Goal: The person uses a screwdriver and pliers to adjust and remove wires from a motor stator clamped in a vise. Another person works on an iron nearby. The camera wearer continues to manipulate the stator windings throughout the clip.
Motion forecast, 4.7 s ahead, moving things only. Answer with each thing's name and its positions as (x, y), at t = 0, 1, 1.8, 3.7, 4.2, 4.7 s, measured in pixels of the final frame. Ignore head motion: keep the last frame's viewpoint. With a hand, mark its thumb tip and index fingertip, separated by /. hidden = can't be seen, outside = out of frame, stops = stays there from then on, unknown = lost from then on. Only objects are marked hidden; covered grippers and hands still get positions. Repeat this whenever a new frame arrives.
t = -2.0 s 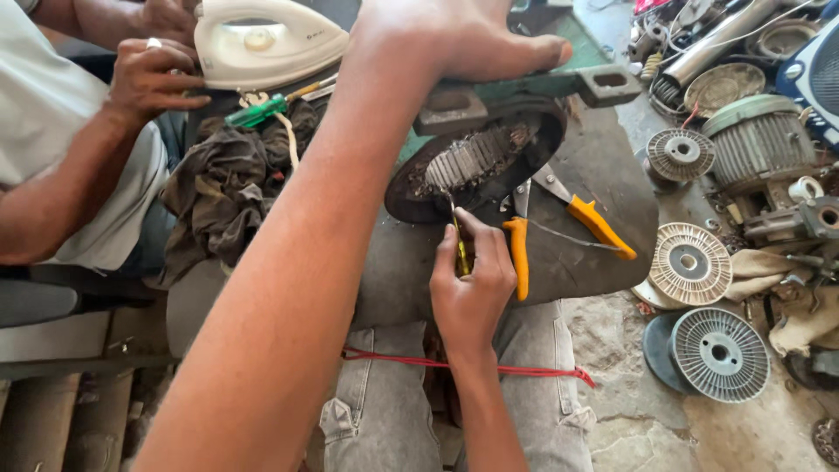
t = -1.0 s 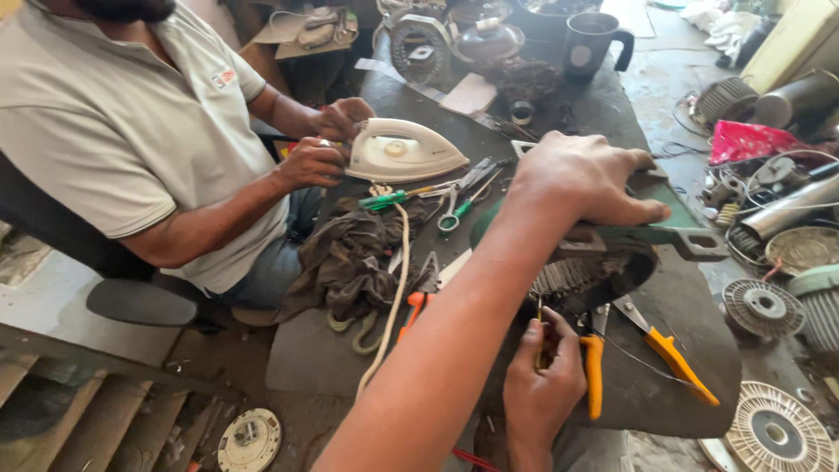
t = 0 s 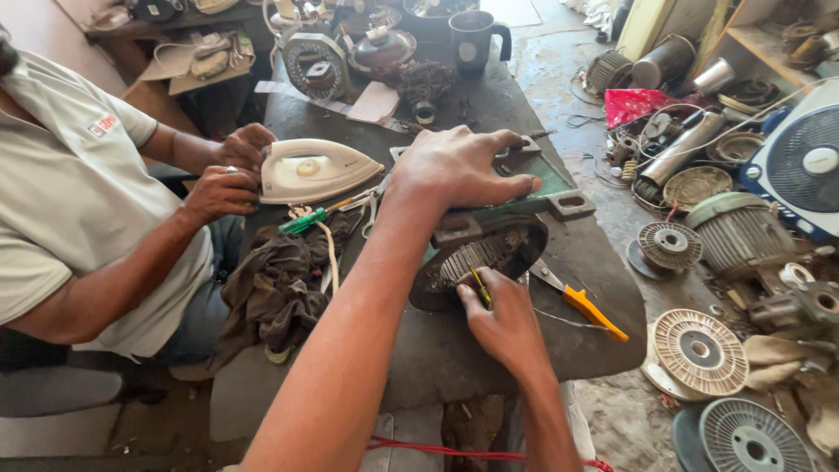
small yellow-handled screwdriver: (481, 287) (474, 275) (465, 281) hidden (433, 398) (493, 415)
orange and black combination pliers: (347, 309) (347, 309) (347, 309) hidden (411, 383) (469, 385)
left hand: (535, 190)/(512, 140) (534, 194)/(516, 142) (517, 192)/(504, 144) (533, 193)/(516, 155) stops
right hand: (465, 287)/(470, 284) (463, 277)/(474, 271) (453, 282)/(466, 280) (337, 372)/(376, 322) (420, 421)/(422, 393) (468, 456)/(455, 399)

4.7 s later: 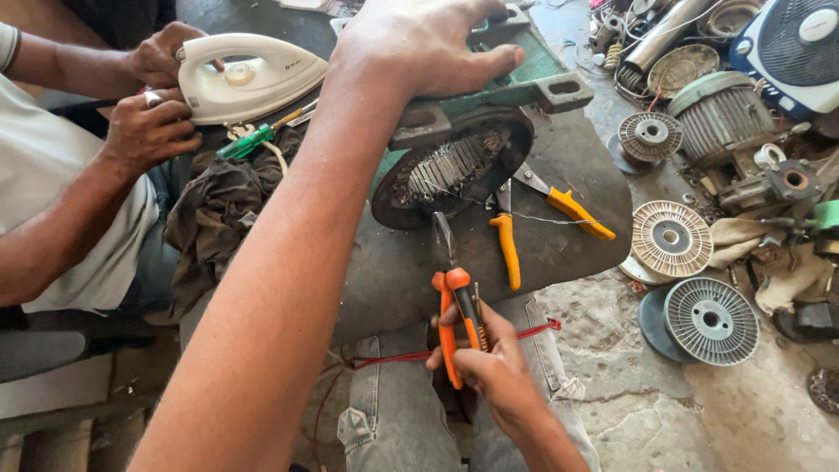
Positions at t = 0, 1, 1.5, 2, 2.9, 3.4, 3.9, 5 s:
small yellow-handled screwdriver: (480, 319) (472, 309) (486, 312) (474, 275) hidden hidden hidden hidden
orange and black combination pliers: (454, 294) (447, 256) (453, 261) (453, 222) (446, 197) hidden hidden (458, 223)
left hand: (511, 58)/(494, 2) (474, 62)/(459, 3) (484, 58)/outside (482, 52)/outside (482, 50)/outside (496, 49)/outside (519, 53)/outside (483, 45)/outside
right hand: (458, 359)/(441, 307) (494, 319)/(436, 265) (509, 321)/(445, 272) (497, 289)/(446, 229) (398, 168)/(392, 102) (340, 71)/(423, 19) (355, 55)/(429, 20) (462, 257)/(483, 234)

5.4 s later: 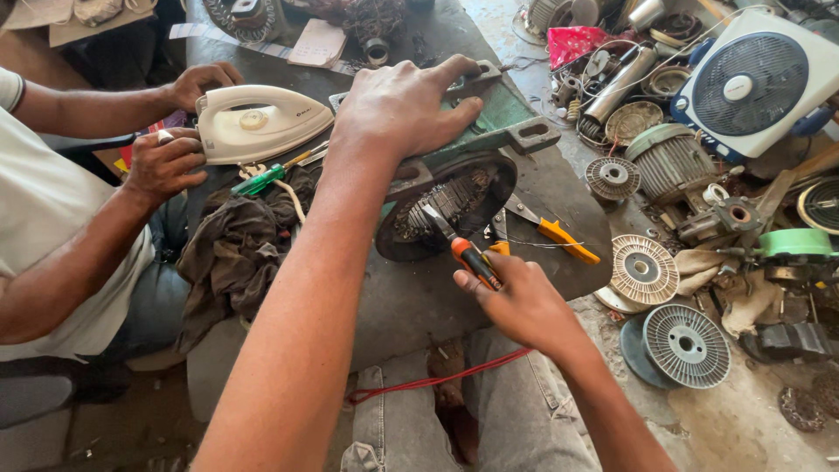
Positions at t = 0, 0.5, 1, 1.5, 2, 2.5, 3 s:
orange and black combination pliers: (465, 252) (463, 250) (464, 248) (472, 259) (461, 254) (462, 258) (509, 327)
right hand: (459, 276)/(485, 286) (466, 282)/(481, 253) (459, 276)/(478, 274) (470, 284)/(491, 278) (465, 280)/(490, 270) (459, 285)/(485, 262) (512, 351)/(507, 343)

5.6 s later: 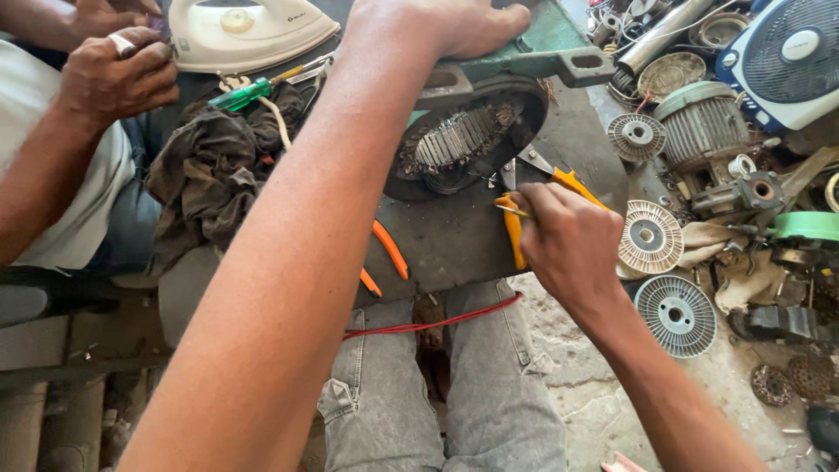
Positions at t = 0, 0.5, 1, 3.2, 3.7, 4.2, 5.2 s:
small yellow-handled screwdriver: (519, 214) (592, 270) (457, 223) (448, 210) (441, 208) (457, 182) (464, 193)
right hand: (524, 205)/(523, 195) (584, 239)/(592, 220) (441, 219)/(452, 194) (446, 184)/(448, 187) (438, 188)/(440, 193) (446, 165)/(453, 154) (441, 184)/(440, 185)

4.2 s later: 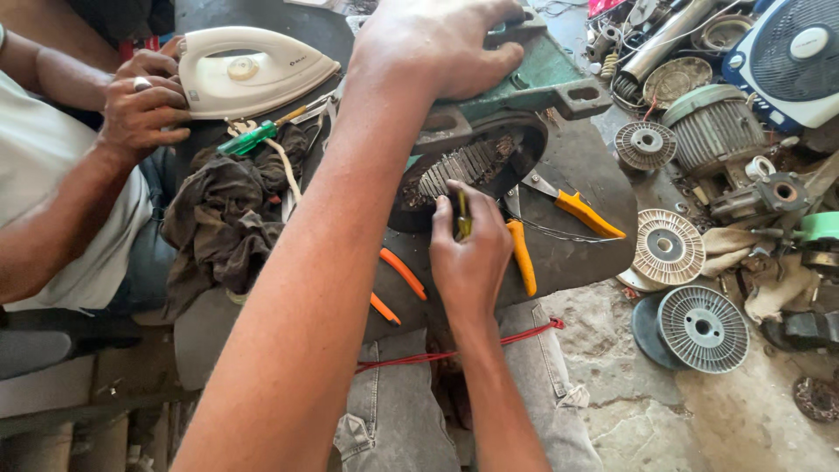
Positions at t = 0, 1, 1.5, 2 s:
small yellow-handled screwdriver: (463, 214) (471, 223) (536, 235) (650, 223)
left hand: (512, 54)/(507, 3) (520, 56)/(516, 5) (499, 52)/(478, 15) (500, 48)/(477, 18)
right hand: (450, 198)/(457, 186) (447, 215)/(447, 215) (516, 222)/(509, 225) (642, 202)/(622, 202)

